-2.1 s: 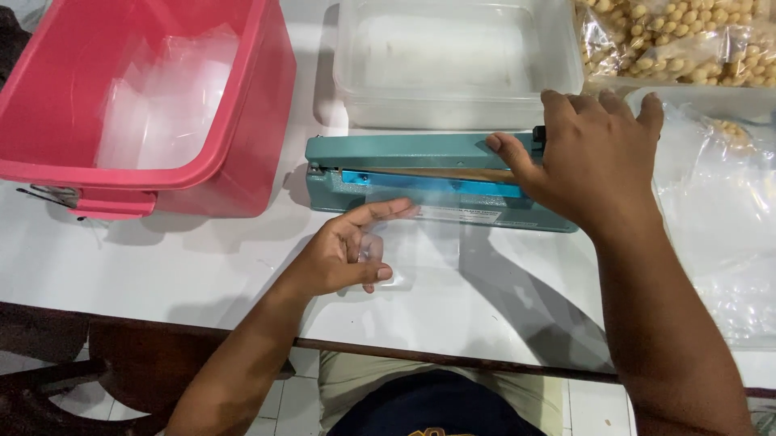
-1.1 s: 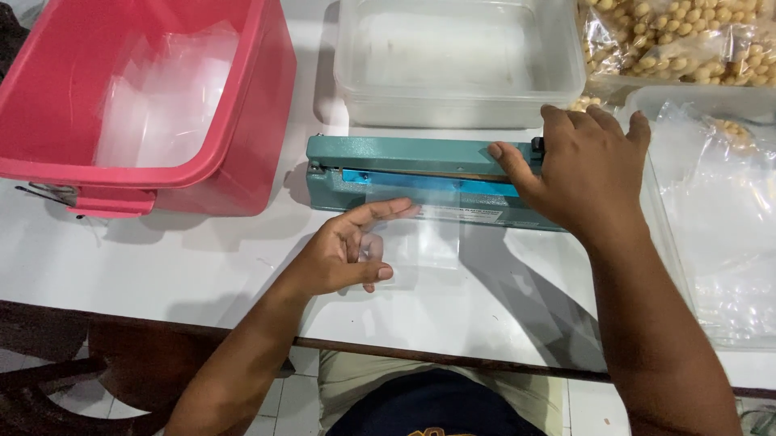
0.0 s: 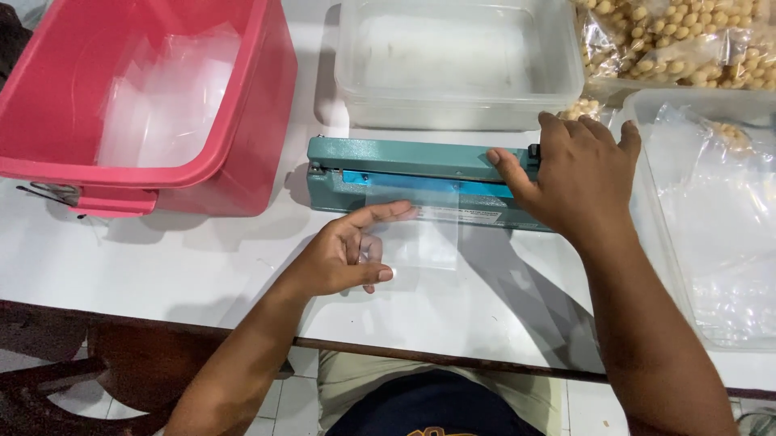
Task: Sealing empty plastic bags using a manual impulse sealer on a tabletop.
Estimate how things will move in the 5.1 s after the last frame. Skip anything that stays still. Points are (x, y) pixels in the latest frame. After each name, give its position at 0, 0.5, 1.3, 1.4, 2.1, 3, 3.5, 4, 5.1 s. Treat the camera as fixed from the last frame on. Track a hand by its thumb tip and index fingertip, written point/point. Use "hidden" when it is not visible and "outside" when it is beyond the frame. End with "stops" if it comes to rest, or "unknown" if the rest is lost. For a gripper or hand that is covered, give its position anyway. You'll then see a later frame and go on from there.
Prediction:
small clear plastic bag: (411, 235) (415, 237) (448, 229) stops
left hand: (393, 273)/(406, 206) (391, 281)/(406, 236) (454, 242)/(431, 151) (464, 235)/(439, 141) (475, 215)/(454, 140) (479, 222)/(454, 140) (480, 223)/(454, 139) (469, 221)/(444, 148) (392, 265)/(400, 234)
right hand: (495, 152)/(549, 144) (492, 153)/(547, 137) (491, 154)/(541, 138) (490, 156)/(539, 135) (476, 170)/(535, 114) (479, 173)/(541, 107) (480, 173)/(539, 114) stops

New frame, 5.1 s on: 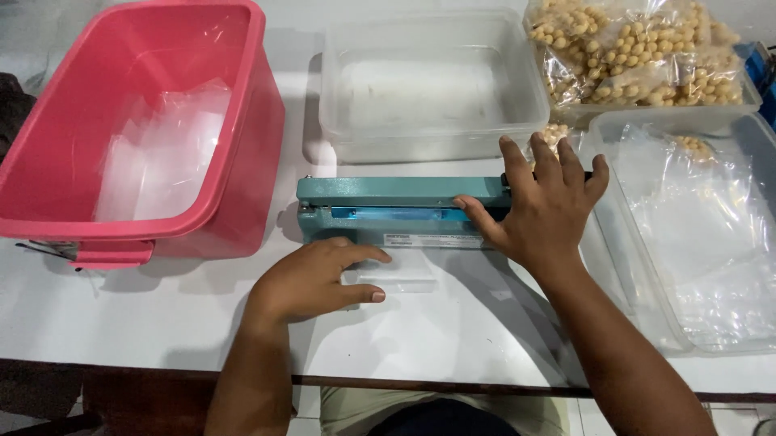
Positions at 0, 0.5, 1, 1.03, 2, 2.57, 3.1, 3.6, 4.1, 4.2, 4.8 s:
teal impulse sealer with hinged arm: (444, 193) (444, 191) (450, 185) (450, 183) (461, 164) stops
small clear plastic bag: (399, 252) (394, 259) (393, 262) (393, 262) (392, 265) (397, 260) (399, 253) (393, 257) (383, 259) (382, 260) (418, 239)
left hand: (381, 295)/(387, 264) (379, 289)/(380, 270) (377, 292)/(381, 270) (377, 292)/(381, 270) (377, 294)/(380, 271) (379, 291)/(377, 268) (377, 292)/(377, 273) (369, 292)/(373, 275) (361, 286)/(370, 272) (360, 287)/(370, 273) (388, 256)/(380, 248)
right hand: (457, 196)/(508, 144) (456, 195)/(507, 148) (457, 187)/(511, 138) (457, 186)/(511, 137) (450, 170)/(518, 98) (444, 268)/(456, 247) (430, 281)/(431, 261) (432, 273)/(431, 238) (422, 266)/(425, 223) (421, 269)/(425, 224) (479, 281)/(494, 256)

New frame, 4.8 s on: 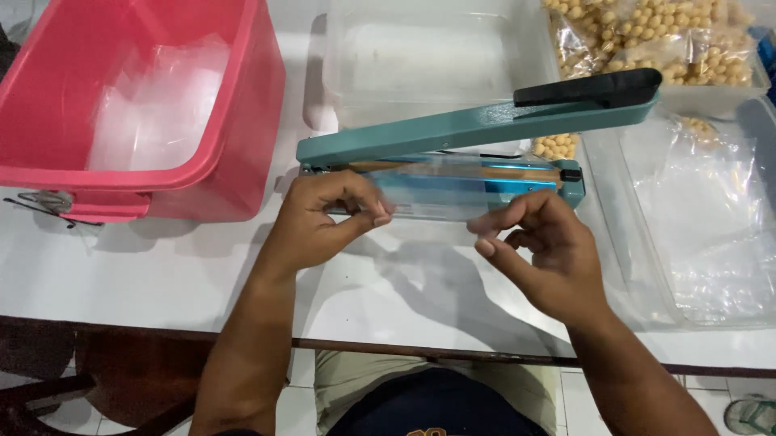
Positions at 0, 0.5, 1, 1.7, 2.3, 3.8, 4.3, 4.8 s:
small clear plastic bag: (430, 189) (435, 192) (452, 191) (458, 213) (455, 206) (496, 199) (700, 199) hidden
left hand: (393, 217)/(384, 208) (398, 205)/(362, 203) (418, 222)/(387, 171) (414, 212)/(412, 229) (408, 212)/(402, 207) (393, 194)/(396, 184) (395, 204)/(399, 191) (418, 229)/(411, 205)
right hand: (482, 246)/(499, 221) (468, 213)/(468, 214) (488, 216)/(482, 214) (509, 209)/(502, 223) (504, 220)/(501, 215) (557, 269)/(586, 203) (740, 224)/(743, 164) unknown

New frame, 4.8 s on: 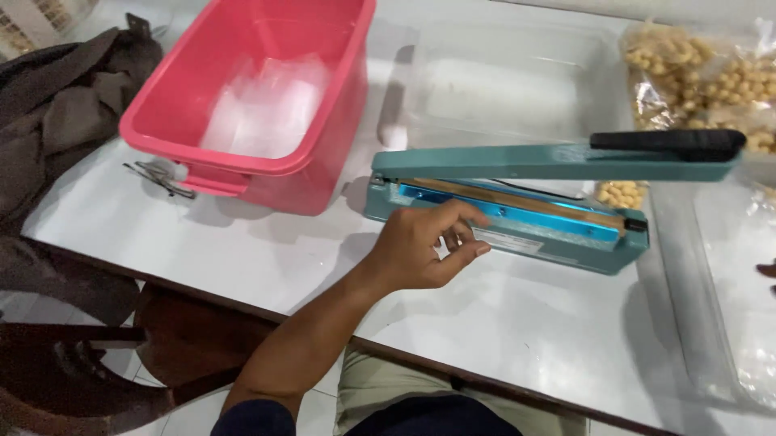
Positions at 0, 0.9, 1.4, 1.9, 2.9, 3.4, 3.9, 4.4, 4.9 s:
small clear plastic bag: hidden hidden (241, 104) (240, 10) (550, 206) (526, 191) (523, 225) (495, 263) (482, 238)
left hand: (483, 245)/(480, 223) (224, 138)/(215, 133) (196, 106)/(206, 93) outside (474, 211)/(485, 230) (478, 212)/(467, 196) (486, 241)/(489, 192) (463, 281)/(466, 223) (450, 252)/(459, 219)

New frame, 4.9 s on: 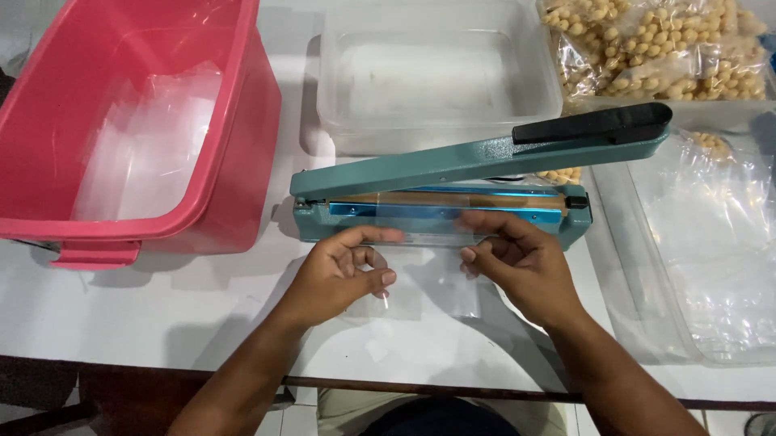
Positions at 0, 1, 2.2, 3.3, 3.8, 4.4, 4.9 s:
teal impulse sealer with hinged arm: (467, 161) (467, 161) (467, 161) (457, 172) (452, 177) (447, 184) (443, 189)
small clear plastic bag: (424, 252) (416, 250) (409, 252) (406, 255) stops
left hand: (393, 276)/(398, 234) (394, 274)/(408, 233) (396, 281)/(411, 244) stops
right hand: (465, 253)/(467, 214) (456, 274)/(454, 235) (527, 214)/(537, 182) (477, 158)/(522, 104) (482, 166)/(524, 123) (481, 174)/(521, 138) (480, 180)/(517, 145)

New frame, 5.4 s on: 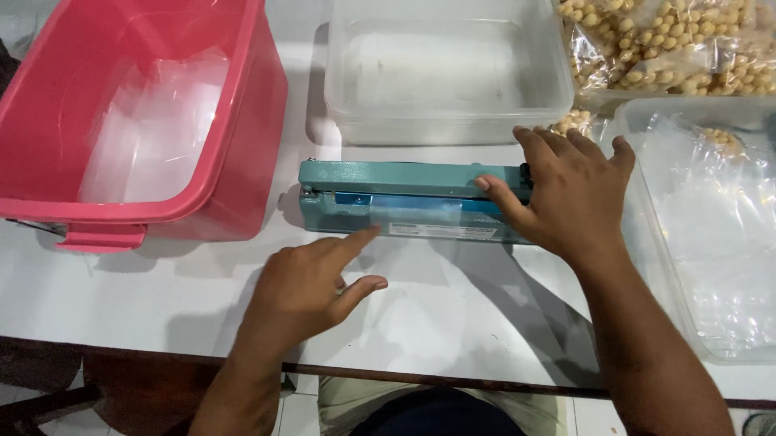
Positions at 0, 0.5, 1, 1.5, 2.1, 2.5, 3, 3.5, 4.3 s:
left hand: (385, 279)/(380, 226) (431, 216)/(423, 154) (442, 224)/(425, 155) (451, 229)/(427, 154) (453, 230)/(426, 154) (455, 233)/(426, 154) (453, 232)/(425, 154) (394, 252)/(362, 242) (385, 284)/(399, 262)
right hand: (481, 180)/(521, 136) (469, 194)/(525, 123) stops

